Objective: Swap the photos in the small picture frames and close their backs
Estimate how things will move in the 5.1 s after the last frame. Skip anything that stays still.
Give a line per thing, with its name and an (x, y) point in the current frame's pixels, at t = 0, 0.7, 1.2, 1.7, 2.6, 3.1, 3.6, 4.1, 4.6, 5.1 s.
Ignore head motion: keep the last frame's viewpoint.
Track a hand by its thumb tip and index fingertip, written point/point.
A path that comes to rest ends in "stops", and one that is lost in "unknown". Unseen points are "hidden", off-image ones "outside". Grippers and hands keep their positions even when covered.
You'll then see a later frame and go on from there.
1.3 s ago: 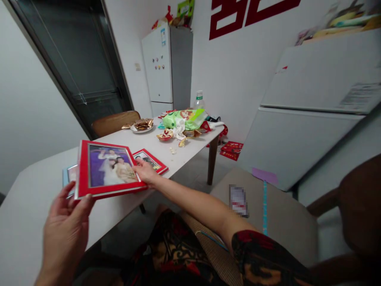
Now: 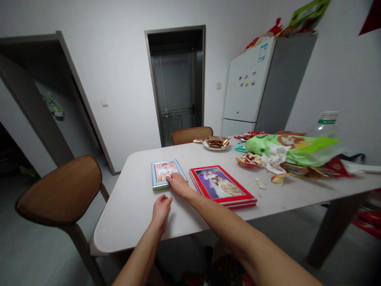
light blue picture frame: (167, 172) (154, 199) (172, 222) stops
pink photo with beige printed back: (167, 171) (161, 196) hidden hidden hidden hidden hidden hidden hidden hidden
left hand: (171, 197)/(168, 195) (163, 212)/(156, 196) (186, 255)/(192, 233) (174, 261)/(173, 246) (173, 260)/(172, 247) (173, 260)/(172, 246) (171, 258)/(171, 237) (172, 260)/(171, 243) (171, 260)/(170, 245) (167, 252)/(165, 232)
right hand: (171, 186)/(168, 181) (169, 209)/(163, 200) (192, 220)/(186, 212) (196, 221)/(196, 217) (182, 225)/(176, 220) (173, 231)/(171, 232) (158, 219)/(158, 219) (168, 198)/(171, 199) (170, 202)/(168, 197) (178, 221)/(177, 217)

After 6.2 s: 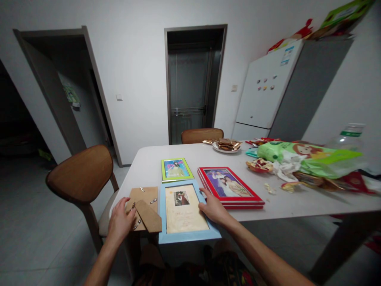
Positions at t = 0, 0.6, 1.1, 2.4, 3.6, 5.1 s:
brown backing board of the blue frame: (143, 209) (135, 207) (135, 207) (135, 207) (135, 207) (182, 208)
pink photo with beige printed back: (185, 208) (166, 201) (153, 208) (172, 199) (183, 209) hidden
left hand: (135, 207)/(133, 199) (166, 208)/(167, 195) (139, 223)/(137, 216) (159, 203)/(161, 197) (166, 231)/(168, 213) (183, 232)/(181, 216)
right hand: (202, 203)/(200, 188) (198, 198)/(198, 183) (198, 204)/(197, 198) (181, 197)/(179, 190) (188, 199)/(190, 192) (201, 225)/(192, 213)

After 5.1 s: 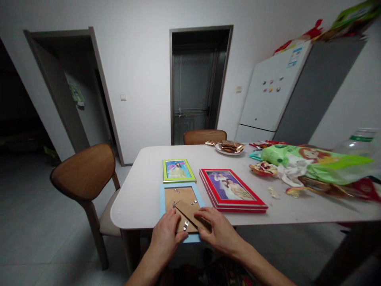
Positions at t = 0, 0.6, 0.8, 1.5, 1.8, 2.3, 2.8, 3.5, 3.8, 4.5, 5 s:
light blue picture frame: (183, 210) (181, 209) (182, 209) (182, 208) (182, 208) (181, 210) (183, 210) (183, 212) (185, 213) (229, 174) (228, 184)
pink photo with beige printed back: hidden hidden hidden hidden hidden hidden hidden hidden hidden (228, 173) (228, 183)
left hand: (183, 234)/(181, 217) (184, 245)/(179, 227) (184, 245)/(179, 230) (183, 241)/(178, 229) (183, 243)/(178, 232) (183, 245)/(177, 235) (183, 247)/(177, 236) (182, 251)/(178, 230) (184, 249)/(191, 230) (216, 188)/(207, 176) (204, 186)/(199, 178)
right hand: (202, 227)/(193, 215) (198, 208)/(192, 204) (196, 204)/(194, 205) (188, 231)/(183, 231) (187, 227)/(179, 222) (171, 215)/(169, 217) (174, 200)/(171, 197) (177, 188)/(178, 189) (183, 184)/(183, 184) (242, 176)/(237, 174) (243, 179)/(241, 173)

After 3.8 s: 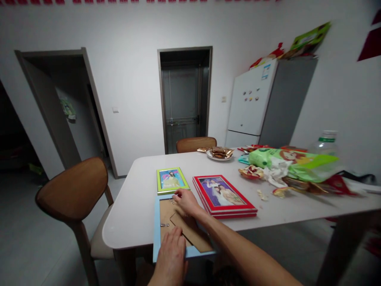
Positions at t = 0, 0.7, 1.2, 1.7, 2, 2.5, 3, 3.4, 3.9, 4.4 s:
light blue picture frame: (180, 225) (219, 182) (220, 191) stops
pink photo with beige printed back: hidden (219, 181) (220, 190) stops
lime green picture frame: (172, 180) (172, 180) (172, 180) (170, 203) (173, 216) (166, 209) (174, 216) stops
brown backing board of the green frame: hidden hidden hidden hidden hidden (163, 209) (171, 215) stops
blue photo of woman in yellow dress: (172, 179) (172, 179) (172, 179) (170, 201) (173, 215) hidden hidden hidden hidden hidden
left hand: (180, 265)/(186, 242) (207, 196)/(198, 185) (197, 195)/(192, 188) (183, 237)/(177, 219) (177, 249)/(180, 231) (156, 222)/(143, 207) (162, 243)/(151, 226) (165, 246)/(160, 229) (166, 248)/(165, 230) (166, 248)/(164, 228)
right hand: (177, 194)/(177, 194) (231, 183)/(228, 181) (234, 185)/(232, 180) (192, 213)/(186, 201) (194, 213)/(191, 200) (170, 222)/(168, 206) (179, 228)/(172, 220) (177, 232)/(171, 226) (169, 226)/(166, 225) (162, 210)/(164, 213)

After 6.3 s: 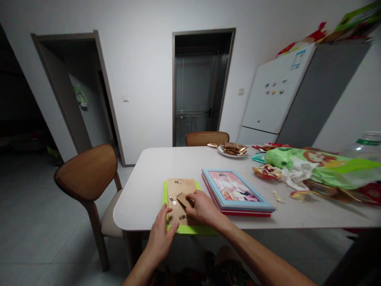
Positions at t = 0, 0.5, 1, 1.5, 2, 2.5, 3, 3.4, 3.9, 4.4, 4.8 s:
brown backing board of the green frame: (184, 203) (146, 203) (146, 209) (137, 207) stops
blue photo of woman in yellow dress: hidden (185, 206) (185, 206) (179, 196) (154, 207) (155, 208) (156, 204) (162, 188) (187, 207) (186, 207) (188, 209)
left hand: (174, 223)/(173, 211) (135, 206)/(134, 199) (141, 212)/(142, 202) (188, 213)/(194, 201) (138, 217)/(136, 209) (139, 223)/(138, 215) (159, 226)/(162, 206) (159, 200)/(162, 194) (169, 215)/(168, 203) (177, 227)/(175, 213) (181, 231)/(175, 213)
right hand: (188, 207)/(187, 203) (196, 204)/(194, 195) (203, 202)/(202, 189) (192, 193)/(196, 178) (202, 206)/(201, 197) (197, 206)/(194, 197) (170, 199)/(170, 185) (177, 191)/(178, 184) (199, 199)/(191, 194) (198, 196)/(190, 190) (199, 199)/(192, 190)

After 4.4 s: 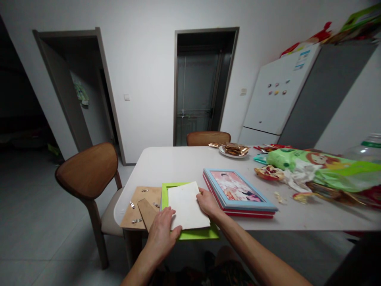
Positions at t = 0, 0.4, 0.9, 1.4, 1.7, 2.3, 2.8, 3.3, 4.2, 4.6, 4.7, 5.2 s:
brown backing board of the green frame: (142, 207) (142, 207) (142, 207) (142, 207) (142, 206) (149, 199) (189, 207) (187, 206) (188, 207) (188, 207) (189, 207) (185, 207)
left hand: (178, 226)/(176, 212) (182, 231)/(176, 212) (182, 236)/(178, 215) (179, 225)/(180, 220) (159, 229)/(164, 212) (146, 221)/(145, 208) (179, 229)/(178, 217) (180, 230)/(182, 220) (184, 241)/(183, 221) (184, 239)/(182, 217) stops
right hand: (200, 196)/(191, 190) (200, 199)/(193, 189) (199, 196)/(193, 188) (195, 195)/(195, 188) (185, 200)/(183, 192) (165, 218)/(158, 205) (204, 222)/(193, 209) (201, 225)/(192, 212) (200, 202)/(197, 203) (201, 201)/(198, 202) (201, 201)/(198, 202) (187, 218)/(184, 219)

